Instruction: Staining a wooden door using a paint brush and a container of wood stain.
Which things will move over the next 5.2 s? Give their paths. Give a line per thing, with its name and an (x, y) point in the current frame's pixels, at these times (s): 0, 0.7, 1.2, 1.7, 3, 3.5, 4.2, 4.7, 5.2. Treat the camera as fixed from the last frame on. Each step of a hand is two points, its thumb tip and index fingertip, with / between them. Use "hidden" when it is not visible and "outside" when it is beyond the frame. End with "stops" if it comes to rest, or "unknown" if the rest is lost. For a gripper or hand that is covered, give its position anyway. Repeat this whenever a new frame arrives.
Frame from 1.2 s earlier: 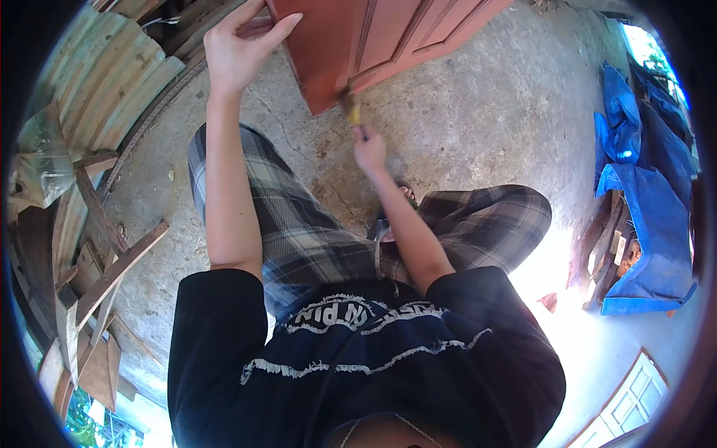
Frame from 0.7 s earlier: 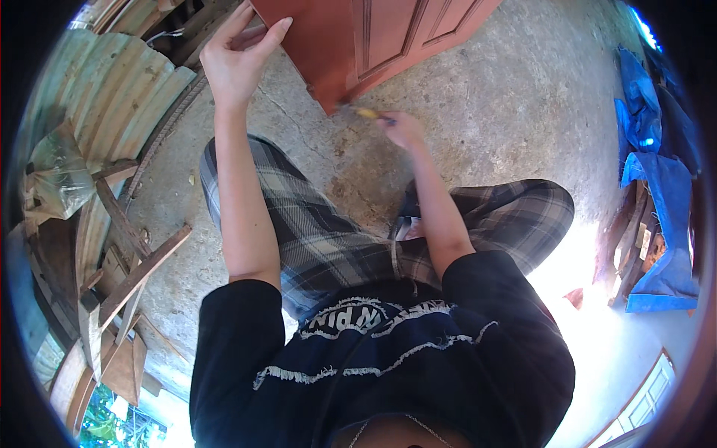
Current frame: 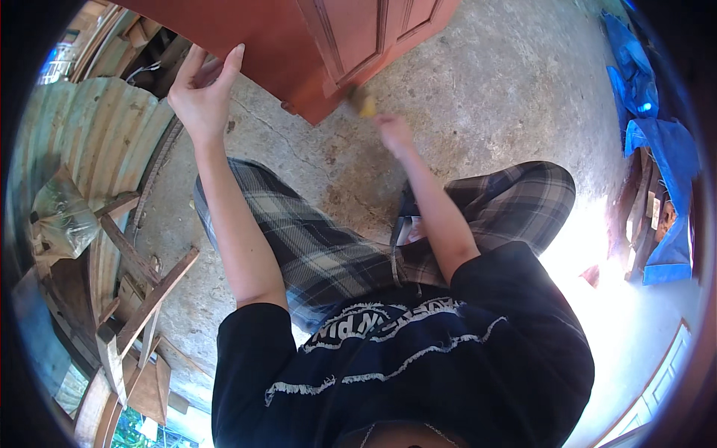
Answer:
yellow paint brush with blue handle tip: (365, 106) (417, 71) (390, 86) (411, 79) (365, 120) (357, 98) hidden outside hidden
left hand: (237, 50)/(216, 35) (233, 51)/(214, 36) (235, 50)/(220, 34) (243, 42)/(229, 28) (258, 40)/(230, 16) (253, 42)/(225, 18) (248, 56)/(222, 31) (249, 54)/(230, 36) (253, 54)/(238, 38)
right hand: (377, 118)/(377, 117) (417, 88)/(412, 91) (398, 100)/(395, 103) (417, 92)/(417, 91) (377, 125)/(377, 117) (373, 116)/(370, 115) outside outside unknown

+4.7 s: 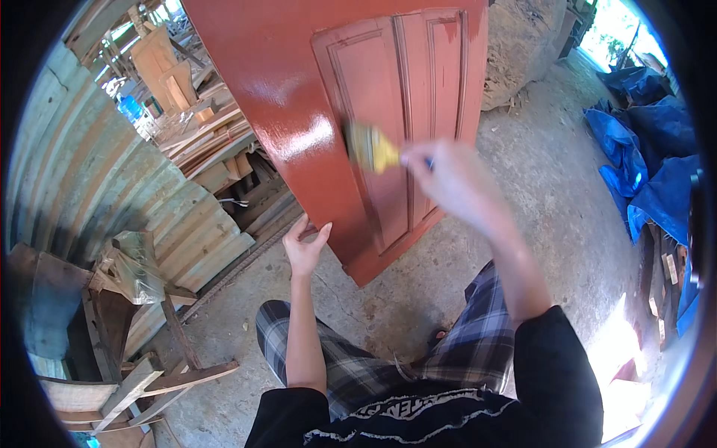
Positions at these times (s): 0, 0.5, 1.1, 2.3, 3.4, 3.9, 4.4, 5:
yellow paint brush with blue handle tip: (379, 151) (381, 80) (432, 46) (399, 135) (398, 87) (375, 152) (302, 44) (304, 56)
left hand: (329, 226)/(318, 209) (331, 226)/(322, 211) (332, 225)/(321, 206) (330, 225)/(320, 206) (332, 225)/(318, 202) (325, 224)/(312, 205) (261, 252)/(243, 230) unknown
right hand: (417, 153)/(411, 159) (416, 80)/(412, 76) (462, 59)/(454, 75) (426, 144)/(424, 174) (420, 126)/(429, 121) (405, 184)/(411, 167) (319, 93)/(318, 103) (311, 86)/(323, 76)

